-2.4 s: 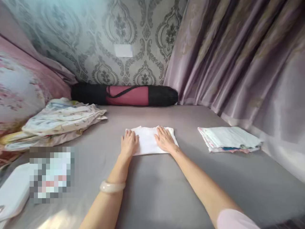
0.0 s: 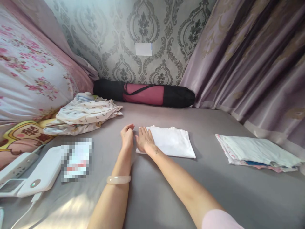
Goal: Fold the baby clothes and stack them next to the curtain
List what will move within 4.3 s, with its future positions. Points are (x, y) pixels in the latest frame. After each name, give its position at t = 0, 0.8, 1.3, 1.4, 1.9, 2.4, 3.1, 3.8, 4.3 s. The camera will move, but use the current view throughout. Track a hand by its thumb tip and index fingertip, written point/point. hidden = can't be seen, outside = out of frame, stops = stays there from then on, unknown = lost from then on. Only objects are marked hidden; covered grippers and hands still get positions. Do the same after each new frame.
folded white baby garment: (166, 141) (166, 141) (166, 141) (166, 141) (166, 141) (166, 141) (167, 141) (179, 124) (170, 143)
left hand: (131, 130)/(134, 125) (140, 130)/(144, 125) (148, 133)/(152, 129) (150, 134)/(153, 131) (154, 136)/(151, 131) (142, 131)/(143, 127) (149, 127)/(146, 128) (148, 118)/(148, 116) (141, 142)/(147, 142)
right hand: (137, 135)/(140, 128) (148, 133)/(151, 127) (163, 131)/(167, 127) (167, 130)/(170, 125) (175, 134)/(177, 129) (182, 132)/(179, 129) (186, 133)/(182, 130) (205, 126)/(201, 123) (193, 148)/(189, 147)

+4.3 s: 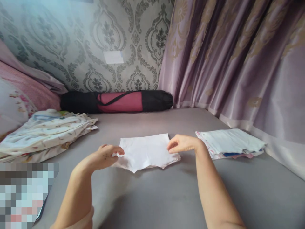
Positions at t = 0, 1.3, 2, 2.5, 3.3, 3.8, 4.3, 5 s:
left hand: (115, 158)/(123, 156) (133, 142)/(134, 138) (118, 137)/(120, 135) (113, 136)/(115, 135) (112, 136)/(115, 134) (127, 138)/(132, 134) (140, 149)/(140, 141) (138, 147)/(132, 142)
right hand: (171, 153)/(168, 152) (150, 143)/(151, 136) (134, 146)/(137, 138) (129, 147)/(132, 139) (113, 151)/(121, 140) (136, 148)/(137, 138) (146, 148)/(147, 138) (157, 145)/(161, 137)

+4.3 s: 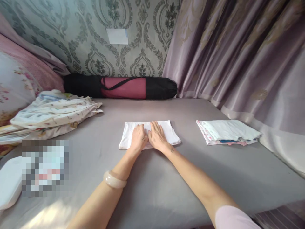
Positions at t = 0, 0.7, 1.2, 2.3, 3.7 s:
folded white baby garment: (149, 134) (149, 134) (152, 135) (180, 132) (229, 129)
left hand: (144, 132)/(145, 125) (142, 130)/(136, 126) (128, 129)/(123, 128) (161, 118)/(156, 117) (220, 131)/(217, 124)
right hand: (150, 131)/(151, 123) (160, 129)/(163, 123) (175, 126)/(174, 129) (191, 129)/(191, 127) (235, 121)/(235, 122)

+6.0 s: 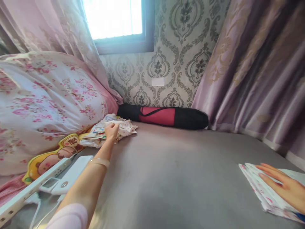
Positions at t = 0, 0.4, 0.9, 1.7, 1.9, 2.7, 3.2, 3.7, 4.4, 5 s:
printed long-sleeve baby shirt: hidden (184, 165) (165, 152) (177, 172) (177, 172) (174, 170) (177, 165) (178, 165) (190, 153) (188, 143)
right hand: (255, 172)/(251, 168) (205, 144)/(198, 143) (182, 161)/(178, 155) (199, 165)/(199, 165) (200, 162)/(198, 162) (188, 161)/(186, 158) (196, 147)/(196, 149) (197, 146)/(196, 148) (222, 124)/(215, 124) (217, 124)/(211, 125)

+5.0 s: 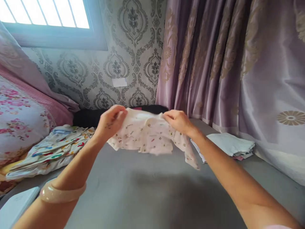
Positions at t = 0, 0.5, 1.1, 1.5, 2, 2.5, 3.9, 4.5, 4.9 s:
printed long-sleeve baby shirt: (148, 134) (145, 136) (138, 162) (142, 178) (142, 163) (140, 158) (141, 154) stops
left hand: (127, 117)/(128, 117) (124, 117)/(125, 117) (109, 132)/(110, 131) (129, 148)/(129, 151) (129, 139)/(129, 141) (128, 138)/(128, 136) (163, 146)/(160, 139) (164, 144)/(160, 139) (132, 144)/(130, 140)
right hand: (165, 114)/(163, 115) (164, 114)/(162, 114) (168, 127)/(165, 128) (154, 145)/(155, 147) (153, 139)/(153, 139) (158, 130)/(158, 137) (183, 140)/(182, 140) (170, 140)/(169, 138) (163, 143)/(165, 139)

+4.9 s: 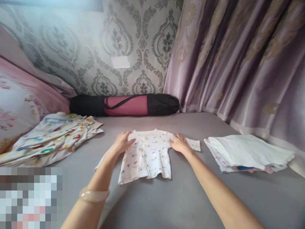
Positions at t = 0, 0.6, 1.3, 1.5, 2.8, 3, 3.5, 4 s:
left hand: (134, 139)/(133, 134) (107, 159)/(103, 160) (91, 149)/(92, 142) (91, 146)/(85, 145) (118, 174)/(120, 172) (122, 177)/(121, 168) (115, 179)/(120, 172) (115, 178)/(117, 174)
right hand: (171, 140)/(173, 135) (128, 137)/(130, 133) (121, 141)/(126, 134) (121, 139)/(127, 133) (169, 176)/(165, 174) (170, 175)/(163, 173) (182, 171)/(170, 172) (182, 174)/(179, 180)

